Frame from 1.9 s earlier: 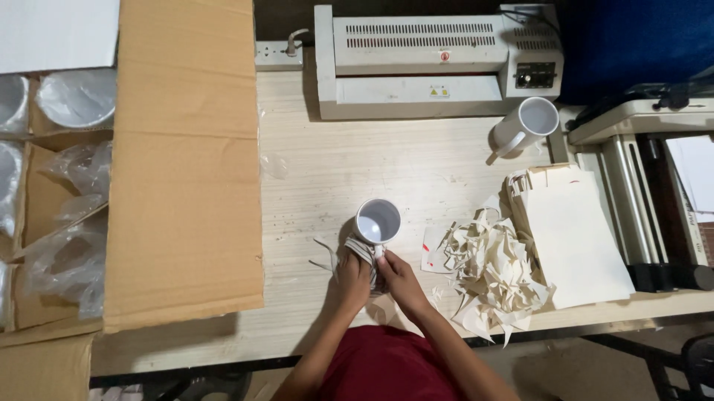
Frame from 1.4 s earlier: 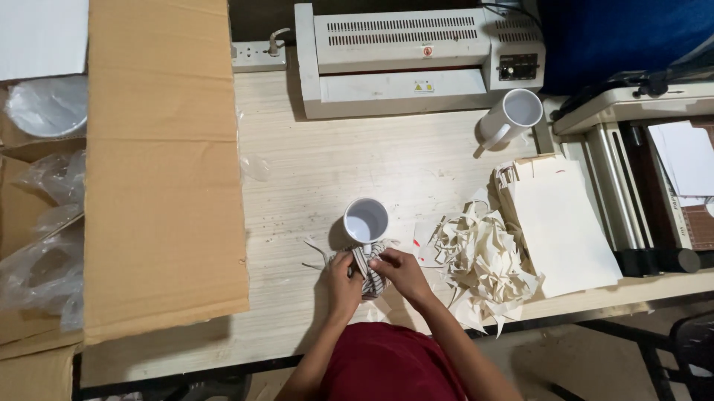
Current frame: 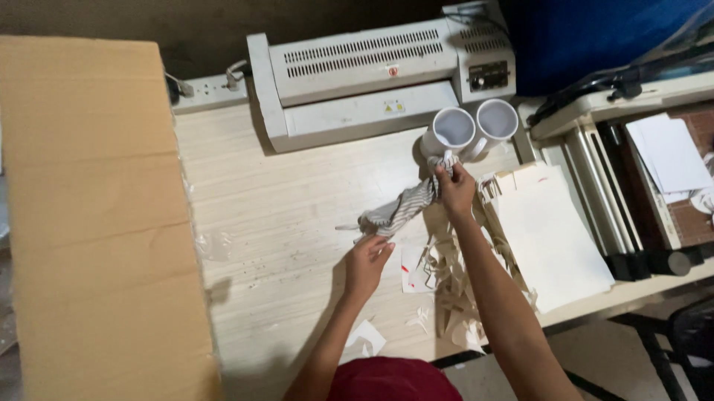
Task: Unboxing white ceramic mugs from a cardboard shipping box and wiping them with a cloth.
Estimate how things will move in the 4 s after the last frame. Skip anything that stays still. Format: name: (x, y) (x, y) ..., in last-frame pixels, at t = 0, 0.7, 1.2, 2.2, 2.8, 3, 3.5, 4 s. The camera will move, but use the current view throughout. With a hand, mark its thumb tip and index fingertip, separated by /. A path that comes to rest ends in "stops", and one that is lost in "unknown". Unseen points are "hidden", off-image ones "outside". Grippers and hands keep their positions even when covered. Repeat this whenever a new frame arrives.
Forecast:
striped cloth: (402, 208) (350, 251) (325, 298) (325, 298) (325, 298) (325, 298) (325, 298) (326, 315)
pile of paper scraps: (463, 278) (463, 278) (463, 278) (480, 289) (487, 298) (492, 299) (498, 300) (488, 298)
left hand: (392, 247)/(387, 238) (371, 328)/(368, 310) (410, 353)/(408, 331) (345, 321)/(328, 289) (347, 324)/(330, 293) (347, 323)/(331, 292) (344, 324)/(330, 296) (323, 324)/(317, 309)
right hand: (437, 167)/(438, 167) (362, 270)/(363, 262) (378, 285)/(385, 252) (429, 226)/(455, 202) (402, 274)/(432, 239) (385, 311)/(404, 258) (419, 320)/(416, 263) (419, 254)/(456, 227)

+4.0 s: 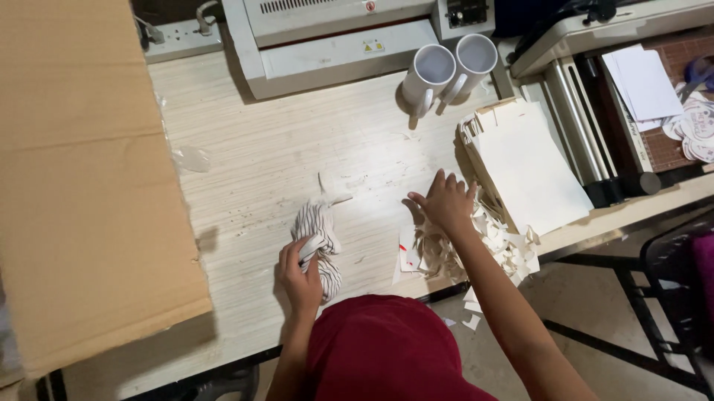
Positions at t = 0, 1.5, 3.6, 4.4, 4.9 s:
left hand: (315, 254)/(308, 239) outside outside outside outside
right hand: (407, 190)/(443, 165) (355, 234)/(356, 219) unknown

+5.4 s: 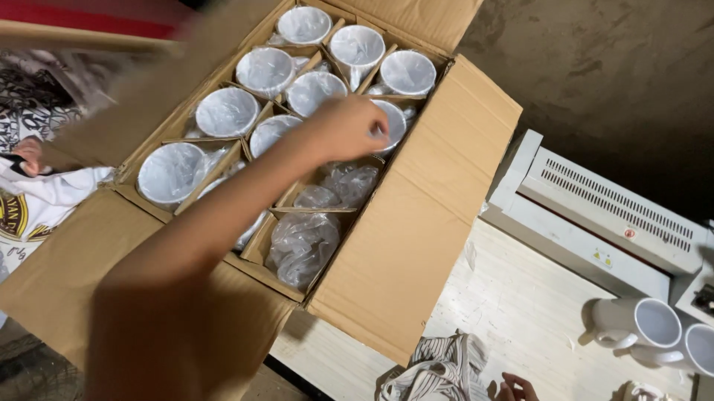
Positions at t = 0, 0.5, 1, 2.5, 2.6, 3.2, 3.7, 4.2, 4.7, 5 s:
striped cloth: (435, 371) (435, 371) (435, 371) (435, 371) (435, 371) (435, 371) (435, 371) (435, 371) (392, 392) outside
white ceramic mug: (379, 125) (379, 118) (381, 119) (379, 121) (380, 117) (390, 97) (503, 186) (588, 309) (578, 322) (534, 333)
clear plastic bag: (379, 125) (379, 118) (381, 119) (380, 121) (380, 118) (393, 97) (506, 188) (594, 313) (582, 326) (537, 336)
long white and brown box flap: (156, 89) (244, 106) stops
left hand: (384, 144)/(380, 132) (386, 153)/(375, 144) (397, 140)/(381, 139) (378, 163)/(369, 151) (379, 159)/(374, 146) (388, 155)/(375, 137) (473, 236)/(477, 225) (528, 329)/(516, 321) (533, 345)/(529, 332) (511, 364)/(510, 347)
right hand: (503, 379)/(510, 374) (500, 380)/(504, 374) (501, 384)/(504, 376) (496, 383)/(502, 376) (497, 383)/(502, 376) (498, 380)/(501, 373) (517, 348)/(527, 331) (496, 332)/(536, 306) outside/(433, 385) outside/(494, 375)

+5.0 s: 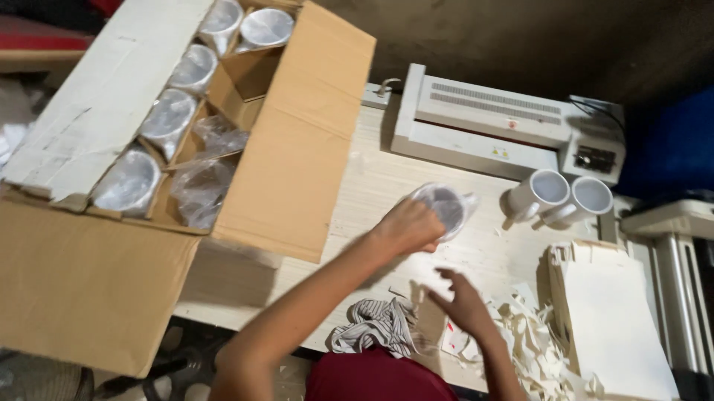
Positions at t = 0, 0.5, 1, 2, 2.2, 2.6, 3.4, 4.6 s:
white ceramic mug: (438, 213) (422, 244) (422, 242) (421, 241) (421, 242) (423, 235) stops
clear plastic bag: (440, 213) (422, 244) (423, 242) (422, 241) (421, 241) (425, 233) stops
left hand: (430, 246)/(425, 233) (417, 272)/(412, 265) (416, 265)/(414, 261) (422, 269)/(401, 220) (420, 268)/(396, 227) (433, 261)/(402, 210) (426, 250)/(423, 225) (420, 228)/(421, 220)
right hand: (426, 295)/(435, 271) (446, 277)/(472, 248) (440, 270)/(459, 239) (445, 237)/(445, 229) (446, 236)/(448, 231) (448, 224)/(451, 215) (440, 226)/(446, 214) (427, 232)/(439, 227)

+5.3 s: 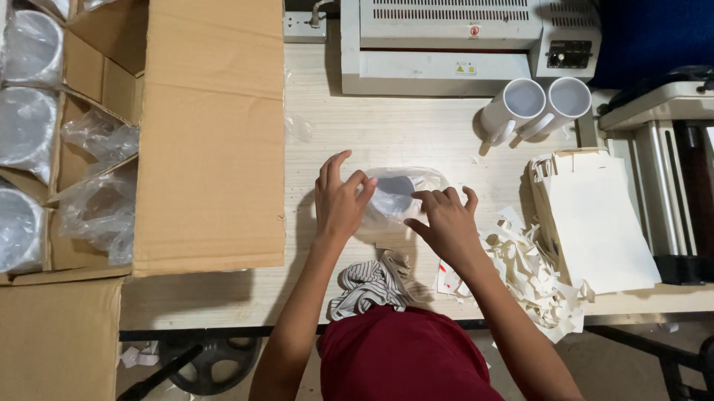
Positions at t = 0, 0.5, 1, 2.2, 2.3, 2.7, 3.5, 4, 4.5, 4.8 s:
left hand: (375, 182)/(365, 188) (374, 181)/(357, 184) (381, 188)/(374, 173) (387, 199)/(378, 184) (393, 213)/(383, 179) (380, 229)/(367, 172) (402, 223)/(375, 165) (409, 224)/(374, 159) (408, 214)/(383, 155) (408, 218)/(372, 156)
right hand: (407, 222)/(414, 197) (410, 228)/(409, 218) (393, 242)/(399, 223) (415, 188)/(410, 172) (404, 193)/(400, 177) (398, 215)/(406, 169) (422, 198)/(417, 176) (426, 193)/(424, 168) (430, 180)/(424, 168) (436, 181)/(426, 161)

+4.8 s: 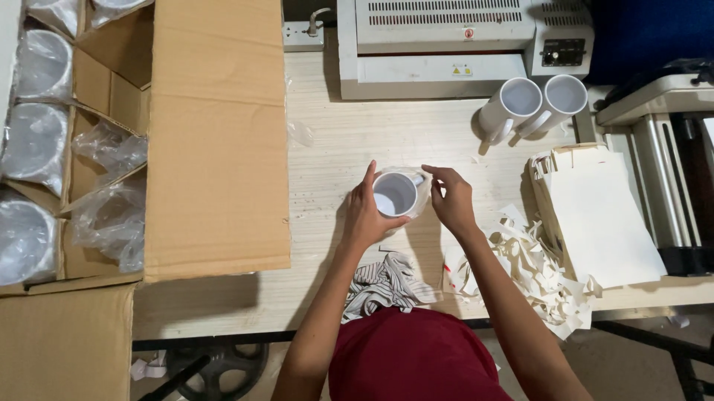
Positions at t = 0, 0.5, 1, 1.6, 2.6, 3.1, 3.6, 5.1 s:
white ceramic mug: (394, 196) (394, 196) (394, 196) (394, 196) (392, 200) (389, 200) (399, 198) (413, 207)
clear plastic bag: (397, 199) (396, 203) (393, 205) (388, 209) (386, 210) (381, 212) (370, 207) (350, 225)
left hand: (409, 222)/(370, 162) (405, 222)/(360, 172) (405, 229)/(360, 175) (375, 229)/(360, 201) (383, 232)/(363, 194) (377, 228)/(363, 192) (348, 196)/(346, 197) (339, 223)/(317, 194)
right hand: (435, 184)/(424, 165) (428, 179)/(426, 169) (442, 176)/(436, 165) (443, 176)/(433, 170) (396, 192)/(405, 181) (402, 189)/(419, 196) (416, 194)/(422, 215) (431, 203)/(436, 221)

